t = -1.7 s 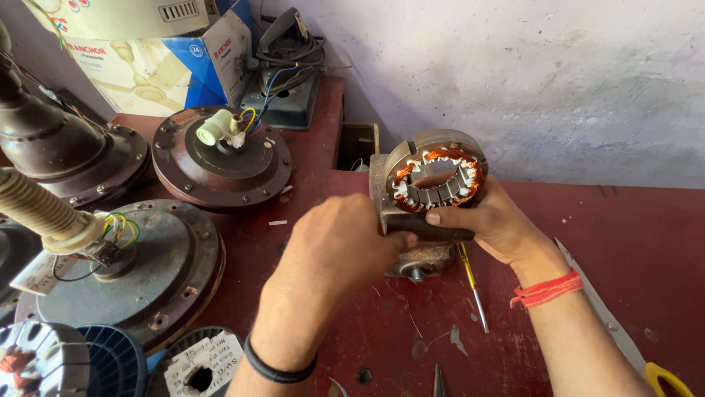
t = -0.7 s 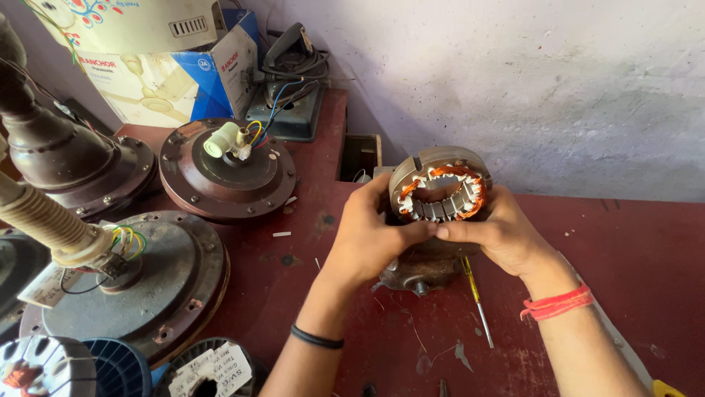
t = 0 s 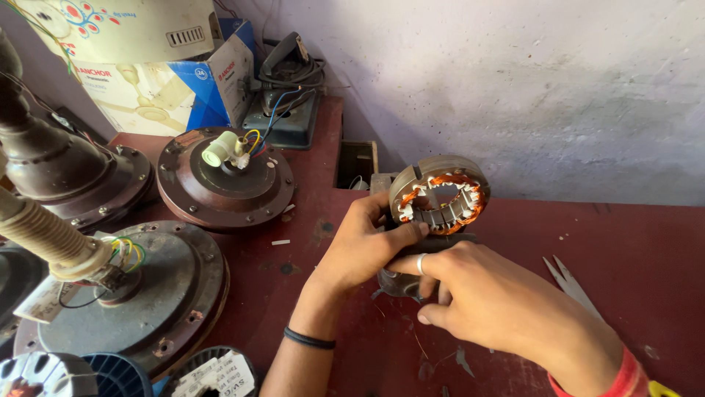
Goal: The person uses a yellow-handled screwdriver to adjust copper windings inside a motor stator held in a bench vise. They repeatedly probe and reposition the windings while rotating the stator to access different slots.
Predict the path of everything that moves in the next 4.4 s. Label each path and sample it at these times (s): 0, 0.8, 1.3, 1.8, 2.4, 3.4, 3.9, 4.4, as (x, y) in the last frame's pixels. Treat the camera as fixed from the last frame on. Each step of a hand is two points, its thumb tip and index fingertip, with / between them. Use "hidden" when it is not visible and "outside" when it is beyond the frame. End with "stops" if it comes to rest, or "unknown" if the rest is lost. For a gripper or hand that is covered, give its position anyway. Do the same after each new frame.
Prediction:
thin copper wire strand: hidden hidden hidden (434, 286) hidden (425, 342) (426, 336) (428, 330)
left hand: (426, 229)/(427, 211) (436, 240)/(426, 208) (444, 241)/(430, 204) (427, 241)/(427, 200) (439, 237)/(427, 207) (424, 233)/(431, 196) (425, 239)/(422, 205) (425, 236)/(418, 207)
right hand: (426, 312)/(392, 273) (477, 270)/(483, 266) (448, 230)/(466, 211) (449, 233)/(464, 204) (438, 319)/(416, 279) (478, 378)/(411, 328) unknown

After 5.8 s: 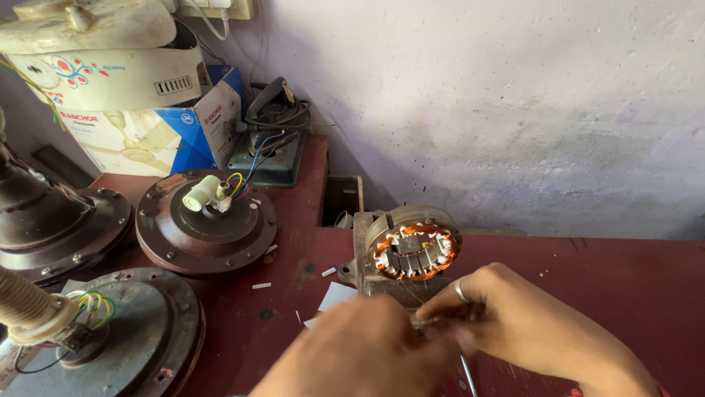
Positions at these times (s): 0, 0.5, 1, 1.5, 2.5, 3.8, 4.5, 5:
left hand: (445, 361)/(419, 353) (417, 345)/(398, 377) (419, 295)/(406, 297) (418, 274)/(417, 317) (418, 297)/(408, 318) (426, 287)/(411, 272) (422, 283)/(416, 285) (415, 292)/(413, 288)
right hand: (438, 325)/(421, 323) (412, 286)/(424, 310) (461, 259)/(456, 215) (483, 219)/(428, 229) (439, 286)/(411, 243) (449, 291)/(417, 246) (486, 233)/(423, 237) (491, 226)/(429, 241)

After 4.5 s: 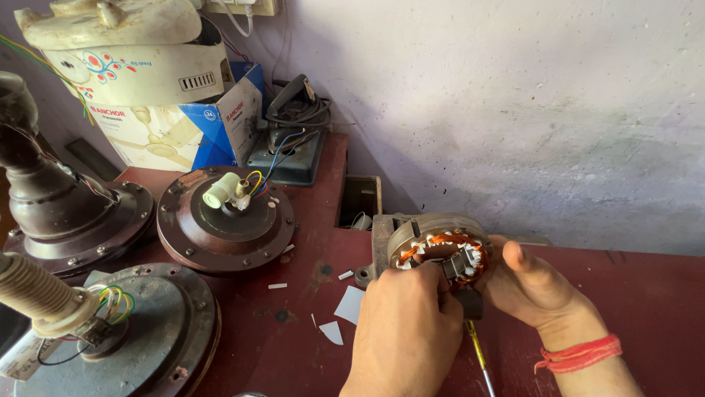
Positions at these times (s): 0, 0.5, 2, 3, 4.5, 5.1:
left hand: (443, 297)/(437, 298) (435, 306)/(433, 301) (427, 318)/(405, 331) (447, 336)/(408, 336) (455, 337)/(431, 247) (425, 328)/(406, 335)
right hand: (514, 246)/(443, 245) (521, 239)/(450, 250) (450, 303)/(430, 251) (448, 305)/(430, 255) (448, 299)/(429, 251) (442, 301)/(426, 258)

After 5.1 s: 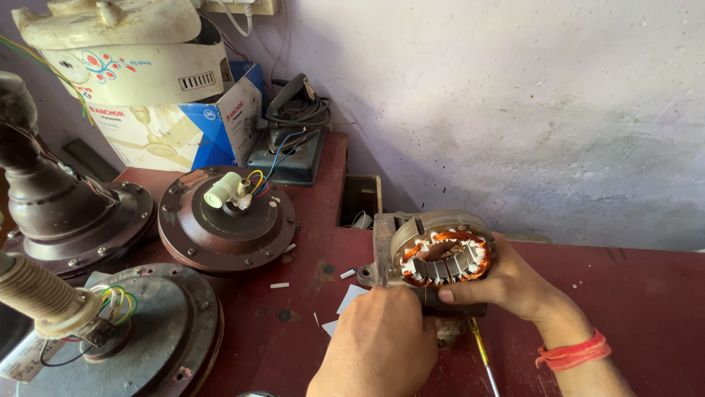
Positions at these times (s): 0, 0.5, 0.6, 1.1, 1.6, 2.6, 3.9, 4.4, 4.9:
copper-wound motor stator: (443, 251) (443, 252) (443, 251) (443, 252) (445, 252) (439, 251) (443, 249) (445, 246) (445, 279)
thin copper wire strand: hidden hidden hidden (424, 300) (432, 305) (421, 387) (430, 347) stops
left hand: (427, 326)/(407, 334) (407, 338)/(401, 340) (407, 341)/(403, 341) (410, 354)/(401, 351) (444, 354)/(404, 343) (443, 324)/(403, 320) (436, 279)/(431, 254) (439, 274)/(430, 258) (441, 306)/(436, 270)
right hand: (443, 299)/(426, 257) (449, 302)/(427, 253) (451, 299)/(430, 251) (453, 298)/(430, 251) (448, 299)/(432, 242) (437, 296)/(426, 252) (444, 289)/(426, 236) (443, 287)/(428, 237) (447, 318)/(439, 273)

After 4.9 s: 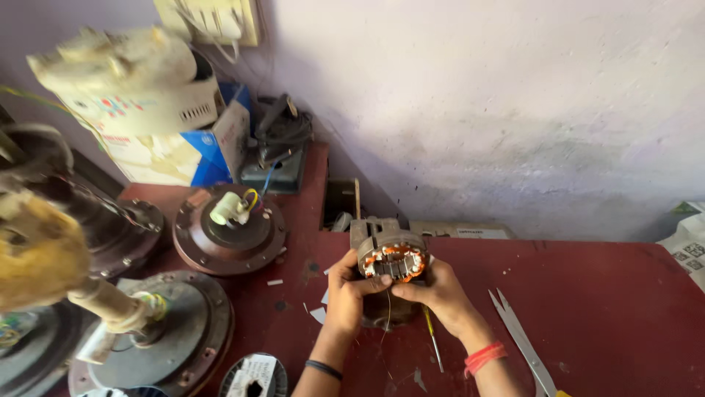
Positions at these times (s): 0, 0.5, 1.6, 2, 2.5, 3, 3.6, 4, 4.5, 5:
thin copper wire strand: (389, 314) hidden (384, 282) hidden hidden hidden hidden hidden hidden hidden
left hand: (388, 278)/(386, 254) (405, 288)/(378, 243) (379, 307)/(384, 333) (385, 274)/(402, 294) (385, 275)/(400, 290) (384, 273)/(403, 290) (385, 276)/(404, 294) (385, 281)/(405, 306) (385, 279)/(404, 307) (387, 285)/(401, 317)
right hand: (394, 286)/(392, 256) (406, 288)/(413, 250) (400, 281)/(402, 273) (417, 281)/(441, 241) (417, 276)/(392, 246) (407, 276)/(394, 248) (405, 274)/(391, 250) (399, 276)/(387, 254) (402, 279)/(392, 254) (401, 279)/(390, 259)

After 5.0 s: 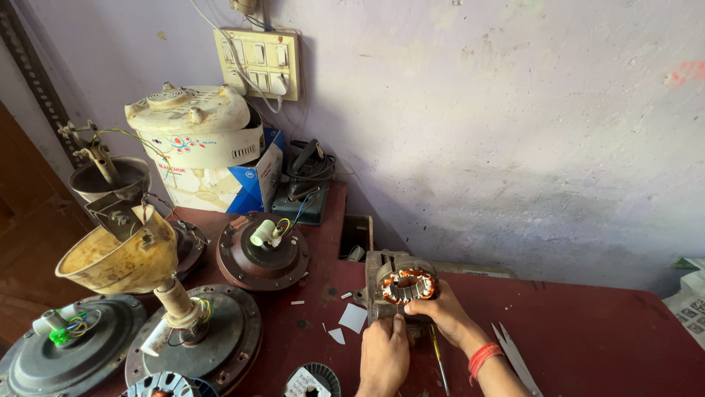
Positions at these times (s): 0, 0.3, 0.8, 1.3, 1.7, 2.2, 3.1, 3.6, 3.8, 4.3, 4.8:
black wire spool with white label: (312, 386) (312, 386) (312, 386) (312, 386) (312, 386) (312, 386) (302, 387) outside outside hidden hidden
thin copper wire strand: hidden (396, 317) (398, 321) (392, 336) (392, 333) (393, 328) (417, 329) (398, 312) hidden hidden hidden
left hand: (398, 312)/(408, 341) (397, 330)/(402, 355) (386, 329)/(362, 275) (405, 301)/(398, 273) (405, 301)/(397, 279) outside/(339, 342) outside/(297, 342) (354, 358)/(337, 293) (368, 299)/(381, 276) (369, 269)/(383, 279) (371, 279)/(377, 288)
right hand: (409, 309)/(401, 292) (408, 309)/(401, 292) (417, 335)/(424, 323) outside/(352, 395) outside outside (430, 388)/outside (404, 332)/(410, 325) (397, 321)/(406, 314) (396, 307)/(399, 305) (392, 306)/(394, 302)

